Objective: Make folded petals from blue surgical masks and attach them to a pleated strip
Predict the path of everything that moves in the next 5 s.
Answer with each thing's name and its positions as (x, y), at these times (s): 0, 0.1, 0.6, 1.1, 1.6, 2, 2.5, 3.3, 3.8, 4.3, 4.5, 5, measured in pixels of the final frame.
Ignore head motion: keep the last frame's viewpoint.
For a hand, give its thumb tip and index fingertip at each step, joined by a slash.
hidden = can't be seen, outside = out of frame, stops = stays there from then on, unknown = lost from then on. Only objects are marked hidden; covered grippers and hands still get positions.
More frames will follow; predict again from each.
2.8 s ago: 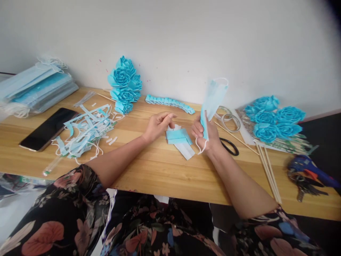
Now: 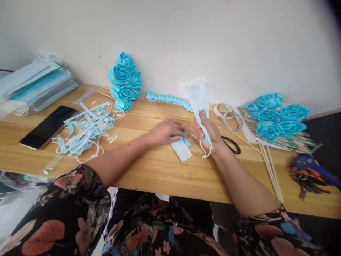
blue surgical mask with ear loops: (199, 105) (198, 106) (189, 113) (186, 115) (185, 119) (182, 118) (181, 117) (181, 122) (190, 124) (194, 113) (190, 104) (175, 120)
left hand: (183, 138)/(185, 139) (183, 138)/(185, 139) (181, 132)/(186, 133) (180, 128)/(178, 132) (173, 110)/(178, 123) (182, 121)/(175, 127) (178, 114)/(170, 124) (178, 113)/(167, 124) (184, 133)/(171, 134) (183, 122)/(174, 129) (178, 115)/(171, 125) (177, 118)/(175, 119)
right hand: (203, 108)/(200, 127) (201, 109)/(200, 128) (189, 119)/(186, 122) (188, 119)/(185, 122) (186, 120)/(184, 125) (183, 123)/(182, 126) (185, 122)/(183, 120) (189, 118)/(187, 119) (202, 111)/(199, 114) (216, 105)/(199, 108) (190, 119)/(186, 119) (181, 131)/(182, 133)

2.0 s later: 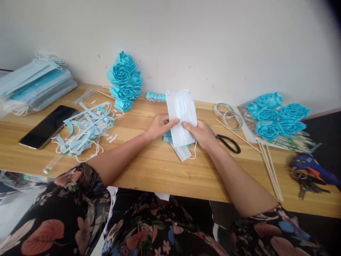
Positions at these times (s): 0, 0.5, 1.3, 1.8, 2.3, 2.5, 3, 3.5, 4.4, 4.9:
blue surgical mask with ear loops: (182, 117) (181, 116) (181, 121) (190, 124) (193, 112) (189, 104) (175, 120) (172, 119) (152, 105) (148, 110)
small pale folded mask piece: (182, 153) (182, 153) (182, 153) (182, 153) (182, 153) (182, 153) (182, 153) (182, 153) (182, 153) (174, 148)
left hand: (181, 120)/(174, 126) (177, 114)/(170, 123) (178, 113)/(166, 124) (183, 133)/(170, 134) (183, 122)/(173, 128) (177, 115)/(170, 125) (176, 117)/(175, 118) (173, 112)/(172, 114) (155, 99)/(156, 100) (152, 98)/(158, 99)
right hand: (182, 123)/(181, 126) (185, 122)/(182, 119) (189, 117)/(187, 118) (202, 110)/(198, 113) (216, 104)/(198, 107) (190, 119)/(185, 118) (181, 131)/(182, 133) (181, 128)/(182, 134) (216, 117)/(214, 120) (177, 153)/(179, 133)

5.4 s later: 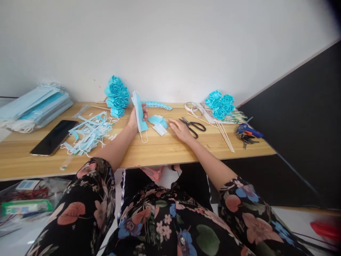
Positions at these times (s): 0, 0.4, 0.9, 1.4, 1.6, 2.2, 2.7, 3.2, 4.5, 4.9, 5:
blue surgical mask with ear loops: (140, 112) (140, 112) (140, 112) (140, 113) (141, 112) (149, 111) (149, 113) (152, 116) stops
black-handled scissors: (192, 127) (192, 127) (192, 127) (189, 127) (189, 126) (194, 118) (182, 109) (179, 114) (178, 117) stops
left hand: (139, 102)/(145, 104) (140, 102)/(147, 104) (141, 103)/(147, 104) (140, 102)/(147, 105) (142, 100)/(146, 105) (151, 104)/(149, 106) (152, 106)/(150, 107) (155, 111)/(154, 111) (157, 114)/(156, 116) (154, 106)/(152, 118) (154, 107)/(152, 118)
right hand: (171, 124)/(167, 121) (170, 124)/(167, 122) (169, 126)/(166, 123) (191, 128)/(188, 123) (193, 130)/(190, 124) (193, 118)/(193, 109) (183, 109)/(173, 111) (176, 118)/(170, 115) (173, 119)/(168, 118) stops

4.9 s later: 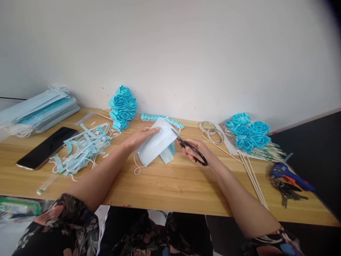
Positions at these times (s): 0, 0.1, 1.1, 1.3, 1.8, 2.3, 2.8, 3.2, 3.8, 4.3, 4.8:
blue surgical mask with ear loops: (157, 142) (156, 142) (154, 148) (154, 148) (154, 149) (154, 149) (154, 149) (154, 151) (157, 155) stops
left hand: (161, 129)/(157, 140) (161, 129)/(156, 140) (163, 140)/(161, 142) (163, 140)/(160, 142) (163, 141)/(162, 143) (164, 141)/(163, 144) (164, 141)/(162, 144) (165, 140)/(163, 144) (168, 145)/(164, 148) (168, 145)/(164, 148) (168, 141)/(165, 146)
right hand: (182, 149)/(176, 143) (181, 149)/(176, 143) (182, 155)/(175, 147) (183, 153)/(175, 148) (183, 153)/(175, 149) (181, 153)/(175, 150) (179, 154)/(175, 150) (180, 155)/(175, 151) (180, 155)/(179, 156) stops

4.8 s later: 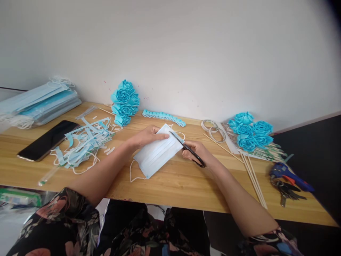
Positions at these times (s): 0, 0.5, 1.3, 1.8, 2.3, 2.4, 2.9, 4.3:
blue surgical mask with ear loops: (158, 151) (158, 154) (158, 153) (158, 156) (158, 156) (159, 153) (176, 127) (162, 125)
black-handled scissors: (188, 150) (189, 150) (188, 150) (188, 151) (187, 151) (189, 148) (204, 140) hidden
left hand: (170, 137)/(167, 142) (173, 141)/(166, 146) (171, 137)/(167, 144) (173, 141)/(166, 148) (173, 140)/(166, 147) (172, 141)/(166, 148) (162, 125)/(159, 127) (148, 112)/(145, 117)
right hand: (181, 151)/(182, 153) (181, 153)/(182, 153) (179, 152)/(184, 153) (180, 153)/(182, 154) (177, 153)/(182, 155) (178, 150)/(185, 153) (198, 130)/(198, 140) unknown

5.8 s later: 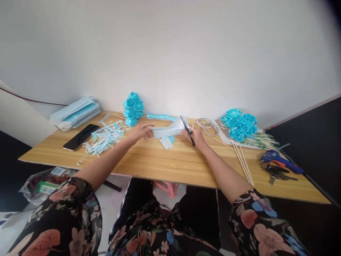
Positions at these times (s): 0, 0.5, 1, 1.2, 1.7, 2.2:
blue surgical mask with ear loops: (169, 129) (169, 128) (168, 129) (167, 129) (160, 128) (161, 129)
left hand: (152, 129)/(154, 126) (155, 129)/(154, 135) (154, 129)/(152, 136) (152, 127)/(151, 134) (142, 121)/(144, 128) (145, 125)/(146, 132)

